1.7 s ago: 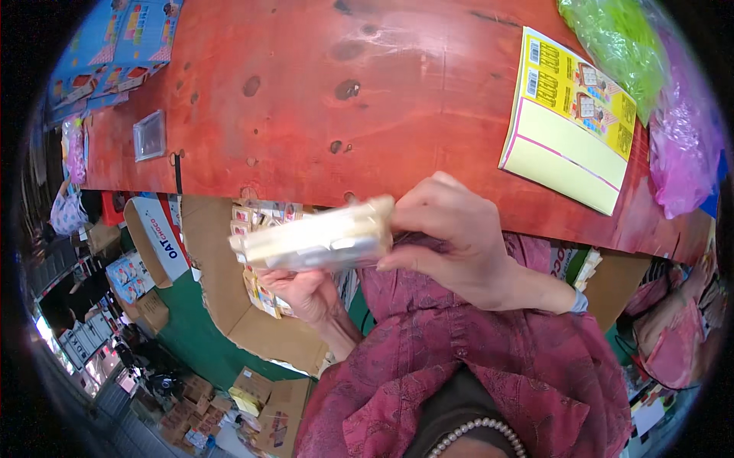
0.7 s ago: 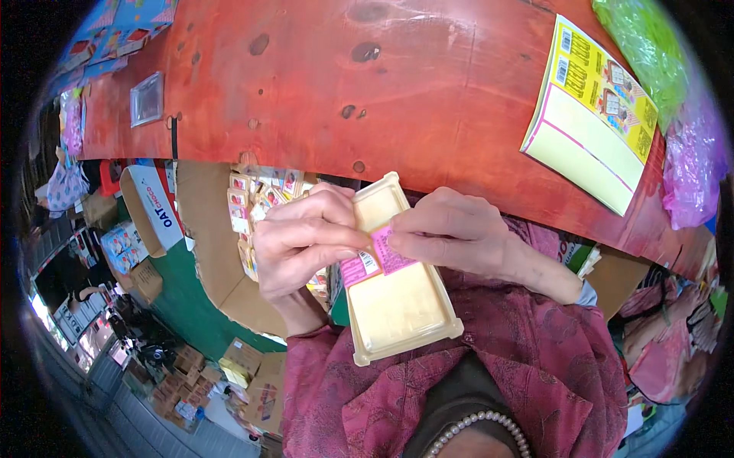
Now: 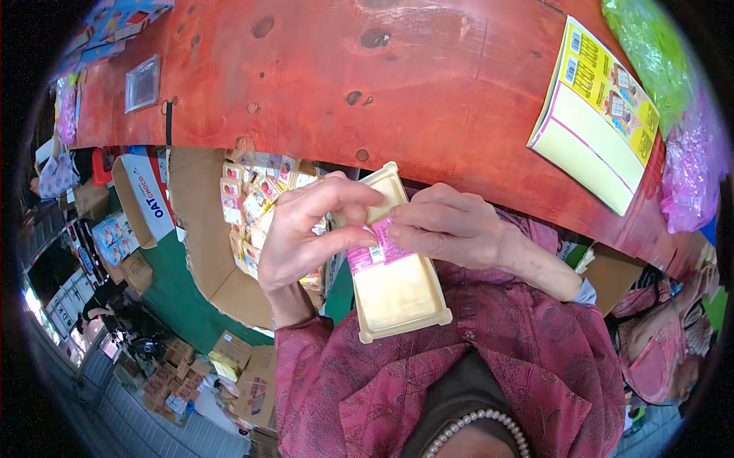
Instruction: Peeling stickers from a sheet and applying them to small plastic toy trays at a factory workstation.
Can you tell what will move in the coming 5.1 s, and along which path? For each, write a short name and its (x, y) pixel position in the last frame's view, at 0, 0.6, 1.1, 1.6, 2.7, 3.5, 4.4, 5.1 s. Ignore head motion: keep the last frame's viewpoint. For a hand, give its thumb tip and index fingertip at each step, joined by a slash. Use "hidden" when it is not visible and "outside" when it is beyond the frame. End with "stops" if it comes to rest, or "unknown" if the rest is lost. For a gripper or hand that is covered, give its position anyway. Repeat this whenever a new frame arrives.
filled beige toy tray with pink label: (388, 254) (387, 251) (390, 246) (389, 253) (432, 118) (225, 222) (267, 184) hidden
yellow sticker sheets: (598, 114) (598, 114) (598, 114) (598, 114) (598, 114) (587, 112) (582, 101) (601, 119)
left hand: (373, 243)/(376, 204) (374, 244)/(374, 204) (369, 227)/(384, 200) (370, 231)/(381, 184) (399, 150)/(397, 114) (222, 223)/(225, 202) (305, 182)/(266, 175) (289, 29)/outside
right hand: (416, 242)/(395, 232) (412, 240)/(392, 232) (420, 237)/(398, 225) (421, 241)/(398, 234) (481, 196)/(486, 174) (623, 164)/(643, 147) (623, 150)/(638, 132) (579, 170)/(606, 129)

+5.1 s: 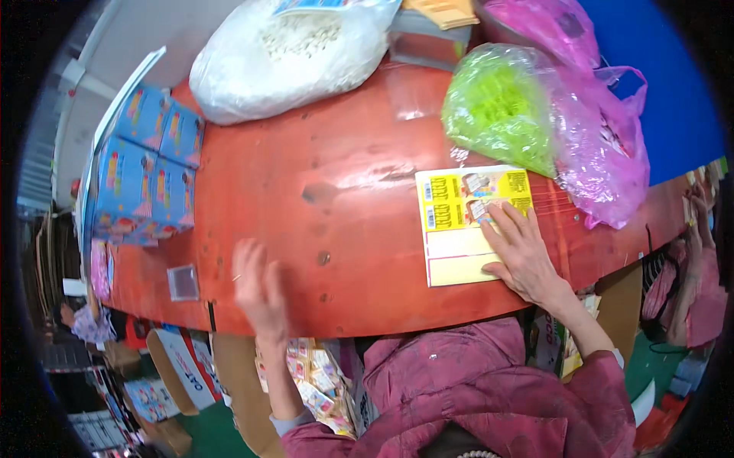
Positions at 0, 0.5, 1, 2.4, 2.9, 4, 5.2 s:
beige compartment tray: (442, 11) (442, 11) (430, 10) (359, 237) (351, 241) (349, 256) (333, 265)
beige compartment tray: (442, 9) (442, 9) (431, 6) (359, 237) (351, 240) (362, 250) (375, 162)
left hand: (273, 268)/(259, 249) (433, 244)/(419, 189) (421, 221)/(408, 189) (384, 224)/(330, 197) (361, 254)/(347, 243) (349, 266)/(353, 267) (333, 275)/(338, 275)
right hand: (490, 267)/(491, 224) (530, 190)/(530, 173) (442, 52)/(439, 30) (384, 253)/(377, 253) (374, 250)/(373, 260) (389, 262)/(387, 272) (359, 277)/(362, 289)

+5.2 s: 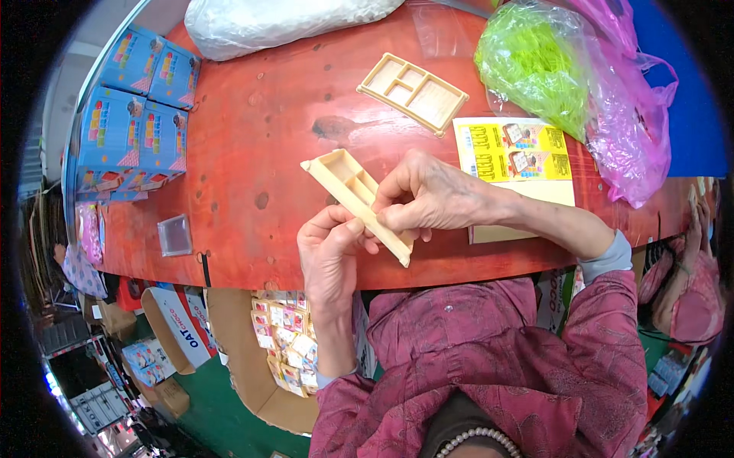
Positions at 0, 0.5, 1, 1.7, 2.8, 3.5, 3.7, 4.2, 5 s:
beige compartment tray: (358, 206) (352, 199) (347, 189) (308, 181) (259, 170) (227, 179) (217, 179) (234, 114) (227, 115)
beige compartment tray: (413, 92) (413, 92) (413, 92) (387, 93) (371, 155) (330, 138) (317, 126) (278, 101) (257, 115)
left hand: (354, 219)/(360, 218) (358, 217)/(359, 216) (327, 216)/(330, 215) (294, 212)/(298, 214) (268, 191)/(263, 175) (211, 203)/(214, 193) (200, 198)/(203, 188) (241, 119)/(236, 121) (296, 52)/(289, 42)
right hand: (387, 222)/(388, 235) (389, 219)/(391, 224) (387, 164)/(389, 158) (404, 121)/(409, 114) (397, 145)/(395, 142) (327, 141)/(327, 134) (308, 131)/(313, 123) (264, 112)/(261, 107) outside

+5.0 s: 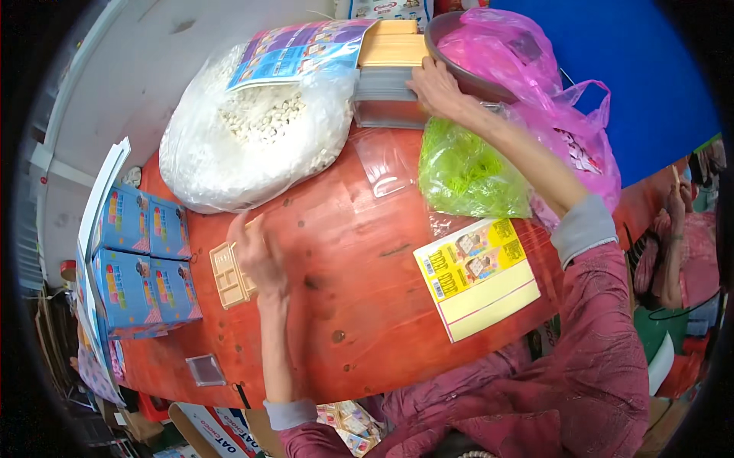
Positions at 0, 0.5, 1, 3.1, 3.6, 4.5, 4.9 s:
stack of beige compartment trays: (392, 50) (388, 52) (386, 53) (385, 56) (393, 54) (436, 60) (439, 70)
left hand: (268, 224)/(259, 215) (404, 134)/(395, 85) (410, 137)/(395, 91) unknown
right hand: (409, 83)/(411, 77) (422, 74)/(422, 75) (418, 69)/(415, 68) (405, 67)/(402, 58) (397, 53)/(401, 42) (457, 39)/(461, 41) (464, 56)/(471, 59)

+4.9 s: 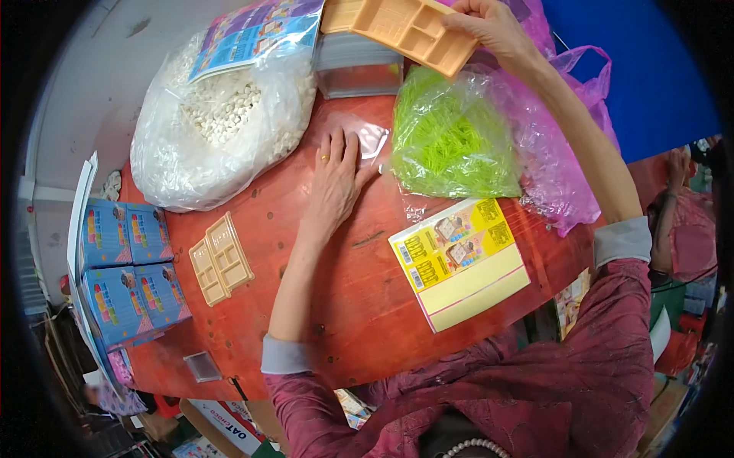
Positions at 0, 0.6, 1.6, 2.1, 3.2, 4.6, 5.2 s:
stack of beige compartment trays: (415, 32) (429, 50) (492, 25) (504, 19) (315, 287) (318, 341) (301, 340)
beige compartment tray: hidden hidden hidden hidden hidden (305, 350) (266, 328)
clear plastic lid: (358, 140) (362, 132) (342, 209) (326, 287) hidden hidden hidden
left hand: (379, 170)/(357, 137) (367, 154)/(365, 147) (369, 70)/(372, 68) (365, 231)/(354, 246) (249, 368)/(249, 327) (305, 331)/(316, 302) (278, 342)/(292, 310)
right hand: (445, 15)/(453, 18) (458, 41)/(457, 41) (540, 38)/(526, 31) (556, 39)/(539, 30) (334, 267)/(337, 260) (357, 345)/(363, 343) (314, 302)/(326, 310)

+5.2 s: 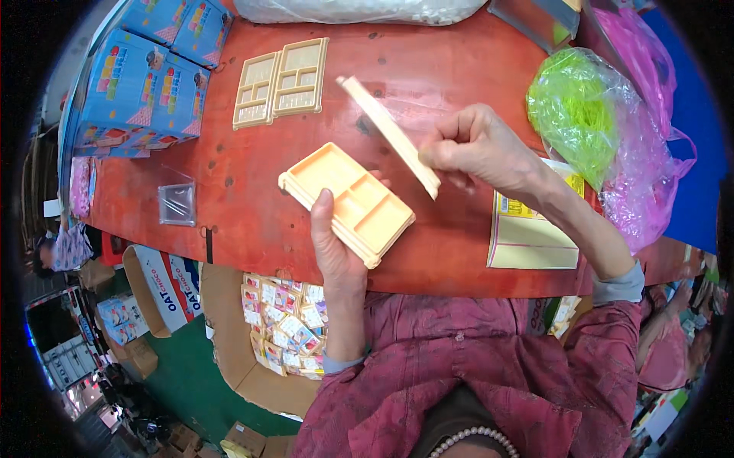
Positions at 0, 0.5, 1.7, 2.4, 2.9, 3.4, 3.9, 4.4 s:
stack of beige compartment trays: (346, 204) (331, 200) (357, 189) (356, 147) (347, 133) (342, 183) (310, 214) (253, 270)
beige compartment tray: (390, 135) (357, 62) stops
beige compartment tray: hidden hidden (427, 127) (433, 91) (412, 73) stops
beige compartment tray: hidden hidden hidden hidden hidden (352, 177) (329, 194) (277, 186)
left hand: (323, 191)/(349, 167) (310, 193)/(335, 167) (342, 178)/(358, 156) (344, 121)/(360, 118) (314, 107)/(351, 101) (344, 179)/(348, 149) (286, 202)/(303, 180) (226, 274)/(241, 246)
right hand: (426, 154)/(431, 172) (368, 177)/(379, 182) (431, 133)/(433, 145) (418, 90)/(428, 91) (381, 97)/(385, 95) (367, 191)/(371, 205) (341, 197)/(343, 208) (300, 191)/(299, 181)

